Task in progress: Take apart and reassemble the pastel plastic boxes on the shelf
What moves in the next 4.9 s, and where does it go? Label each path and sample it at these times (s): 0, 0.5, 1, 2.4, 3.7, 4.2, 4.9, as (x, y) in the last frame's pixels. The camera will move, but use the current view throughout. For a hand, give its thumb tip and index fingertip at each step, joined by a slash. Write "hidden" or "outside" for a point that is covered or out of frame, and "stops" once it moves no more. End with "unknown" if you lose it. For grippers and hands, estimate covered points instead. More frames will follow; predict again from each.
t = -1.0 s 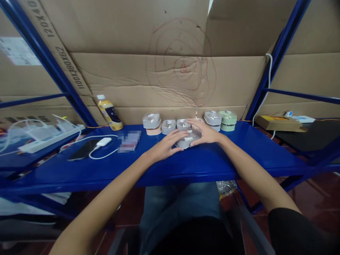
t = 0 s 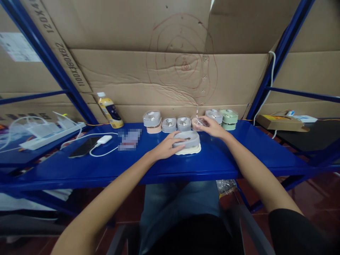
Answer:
gray soap box body: (186, 140) (185, 139) (187, 144) (197, 116) stops
gray soap box body: (169, 125) (169, 125) (169, 125) (169, 125) (182, 145) (178, 134) (183, 146)
clear plastic lid: (200, 123) (201, 118) (188, 137) (197, 112) hidden hidden hidden
clear plastic lid: hidden hidden hidden hidden (183, 140) (206, 122) (194, 126)
left hand: (185, 146)/(187, 142) (182, 146)/(184, 139) (188, 154)/(181, 128) (176, 138)/(173, 128) (181, 157)/(178, 131) (174, 141)/(176, 138) (182, 155)/(183, 139)
right hand: (196, 127)/(196, 120) (200, 119)/(198, 118) (185, 148)/(181, 132) (193, 118)/(200, 109) (186, 153)/(180, 132) (199, 125)/(201, 119) (193, 134)/(192, 121)

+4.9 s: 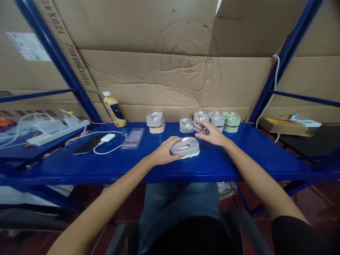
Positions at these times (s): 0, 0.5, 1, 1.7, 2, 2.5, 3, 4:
gray soap box body: (185, 147) (185, 147) (186, 149) (172, 131) (173, 125) stops
gray soap box body: (155, 119) (155, 119) (155, 119) (155, 119) (155, 119) (155, 119) (158, 118) (188, 143)
clear plastic lid: (197, 127) (185, 143) (186, 145) (172, 128) hidden hidden hidden hidden
left hand: (183, 155)/(185, 140) (187, 157)/(178, 128) (182, 160)/(183, 140) (172, 139)/(167, 131) (173, 130)/(170, 124) (173, 127)/(172, 123) (167, 118)/(158, 107) (184, 155)/(185, 129)
right hand: (195, 134)/(194, 122) (187, 157)/(179, 137) (190, 158)/(181, 137) (190, 141)/(189, 133) (190, 141)/(189, 134) (189, 142)/(188, 136) (189, 142)/(188, 137) (188, 148)/(186, 129)

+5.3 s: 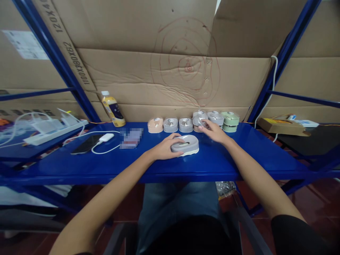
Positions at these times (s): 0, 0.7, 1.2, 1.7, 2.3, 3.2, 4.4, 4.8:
gray soap box body: (185, 144) (190, 146) (188, 145) (188, 145) (186, 139) (185, 118) stops
clear plastic lid: (202, 123) (192, 137) (189, 141) (189, 141) (186, 135) hidden hidden hidden
left hand: (183, 154)/(185, 144) (186, 159)/(185, 134) (188, 158)/(183, 130) (186, 157)/(186, 134) (183, 150)/(183, 130) (190, 118)/(181, 113) (187, 114)/(188, 113) (186, 113)/(187, 113)
right hand: (197, 127)/(198, 122) (194, 148)/(186, 130) (189, 156)/(180, 136) (190, 154)/(183, 134) (191, 146)/(190, 124) (213, 111)/(209, 116) (211, 113)/(207, 118) (211, 113)/(207, 118)

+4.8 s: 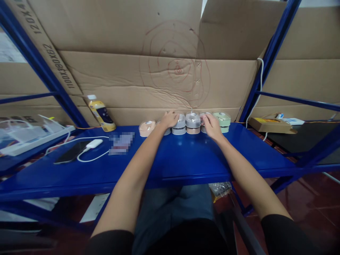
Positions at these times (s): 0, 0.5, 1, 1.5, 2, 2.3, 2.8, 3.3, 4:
peach soap box body: (147, 128) (149, 128) (141, 127) (179, 146) (179, 148) (178, 141) (173, 137) (178, 146) (178, 147)
clear plastic lid: hidden hidden hidden (182, 143) (197, 127) (198, 126) (200, 129) (195, 129) (181, 143)
left hand: (179, 115)/(180, 116) (157, 132)/(150, 121) (148, 126)/(140, 121) (177, 156)/(183, 137) (178, 155)/(183, 142) (176, 146)/(178, 144) (170, 140)/(172, 141) (179, 155)/(179, 139) (181, 157)/(180, 134)
right hand: (203, 115)/(199, 120) (203, 114)/(200, 120) (203, 115)/(200, 121) (183, 158)/(175, 135) (191, 133)/(191, 126) (193, 130)/(194, 124) (194, 126)/(194, 128) (189, 134)/(190, 127) (179, 157)/(174, 137)

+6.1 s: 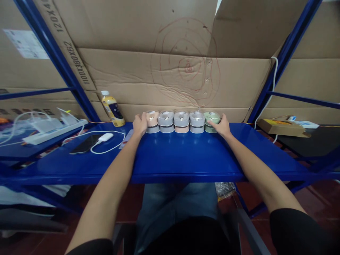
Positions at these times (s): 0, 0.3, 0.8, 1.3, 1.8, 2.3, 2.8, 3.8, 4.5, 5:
green soap box body: (212, 118) (213, 119) (206, 114) (185, 145) (185, 145) (173, 133) (178, 135) (186, 145) stops
clear plastic lid: hidden hidden hidden (186, 141) (201, 130) (204, 133) (207, 129) (189, 141) stops
left hand: (144, 113)/(142, 116) (153, 114)/(148, 109) (181, 132)/(177, 120) (184, 156)/(184, 132) (185, 154)/(187, 139) (171, 137)/(170, 135) (177, 142)/(176, 137) (189, 156)/(184, 129) (189, 158)/(185, 131) (188, 159)/(184, 132)
right hand: (207, 122)/(219, 113) (209, 122)/(219, 113) (214, 114)/(213, 111) (196, 152)/(188, 135) (196, 136)/(195, 126) (201, 141)/(201, 132) (200, 135)/(202, 126) (187, 154)/(181, 135) stops

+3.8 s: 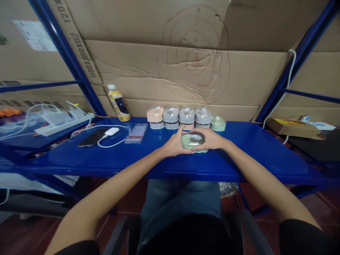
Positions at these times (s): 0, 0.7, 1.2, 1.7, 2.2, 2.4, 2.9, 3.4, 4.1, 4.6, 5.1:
green soap box body: (193, 142) (194, 143) (193, 144) (245, 133) (233, 124) stops
green soap box body: (218, 124) (218, 124) (218, 124) (218, 124) (218, 124) (217, 124) (219, 132) (187, 143) (181, 128) (194, 144) (190, 143)
clear plastic lid: hidden hidden hidden hidden hidden hidden hidden (190, 140) (212, 127) (205, 128) (191, 140)
left hand: (194, 154)/(189, 126) (194, 155)/(190, 128) (193, 157)/(189, 129) (192, 153)/(191, 137) (192, 153)/(191, 139) (192, 153)/(190, 140) (192, 153)/(190, 135) (190, 157)/(191, 130) (180, 133)/(179, 131) (190, 153)/(193, 137) (191, 155)/(185, 126)
right hand: (192, 151)/(187, 132) (192, 152)/(183, 133) (192, 153)/(185, 134) (238, 131)/(246, 125) (230, 121)/(235, 114) (214, 131)/(215, 120) (212, 134)/(221, 127) (189, 156)/(184, 133) (206, 130)/(208, 125) (201, 137)/(201, 121) (189, 154)/(187, 133)

